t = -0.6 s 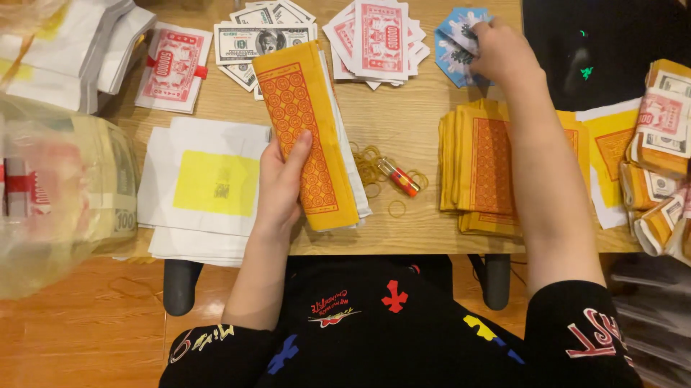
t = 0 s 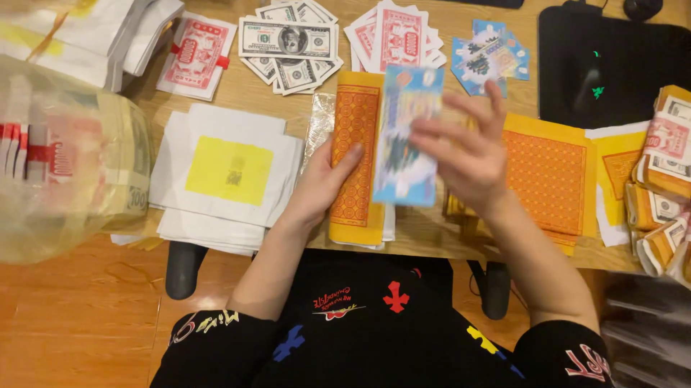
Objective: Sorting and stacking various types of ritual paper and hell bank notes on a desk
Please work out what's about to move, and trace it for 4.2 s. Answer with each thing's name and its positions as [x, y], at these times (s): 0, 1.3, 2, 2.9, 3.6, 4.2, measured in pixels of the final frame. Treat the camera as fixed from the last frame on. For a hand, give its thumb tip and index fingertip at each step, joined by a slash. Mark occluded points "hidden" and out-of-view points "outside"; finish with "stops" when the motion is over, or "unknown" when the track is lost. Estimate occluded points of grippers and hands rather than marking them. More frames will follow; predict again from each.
folded orange ritual paper stack: [358, 160] [469, 159] [466, 160] [494, 146] [519, 146] [517, 146]
imitation hundred-dollar bill: [288, 40] [296, 44] [309, 12] [483, 152] [513, 155] [509, 155]
left hand: [360, 147]/[365, 131] [292, 55]/[307, 44] [297, 23]/[302, 29] [421, 96]/[428, 92] [408, 63]/[378, 15] [418, 56]/[403, 37]
right hand: [414, 133]/[418, 133] [461, 176]/[446, 139] [457, 170]/[446, 135] [488, 153]/[498, 142] [515, 162]/[547, 138] [511, 161]/[540, 139]

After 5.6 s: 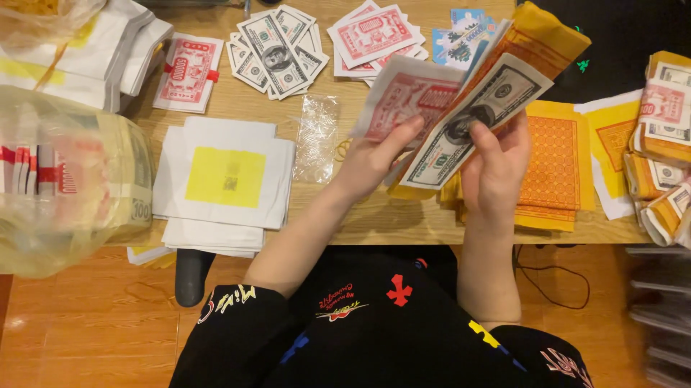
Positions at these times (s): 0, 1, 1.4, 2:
folded orange ritual paper stack: [491, 102] [471, 138] [451, 133] [419, 128]
imitation hundred-dollar bill: [475, 122] [452, 162] [433, 153] [413, 133]
red and white hell bank note: [408, 102] [378, 155] [381, 159] [413, 155]
left hand: [422, 123]/[426, 109] [282, 149]/[390, 103] [378, 141]/[411, 102] [395, 130]/[392, 117]
right hand: [470, 120]/[504, 87] [447, 162]/[468, 116] [435, 155]/[456, 116] [436, 140]/[443, 104]

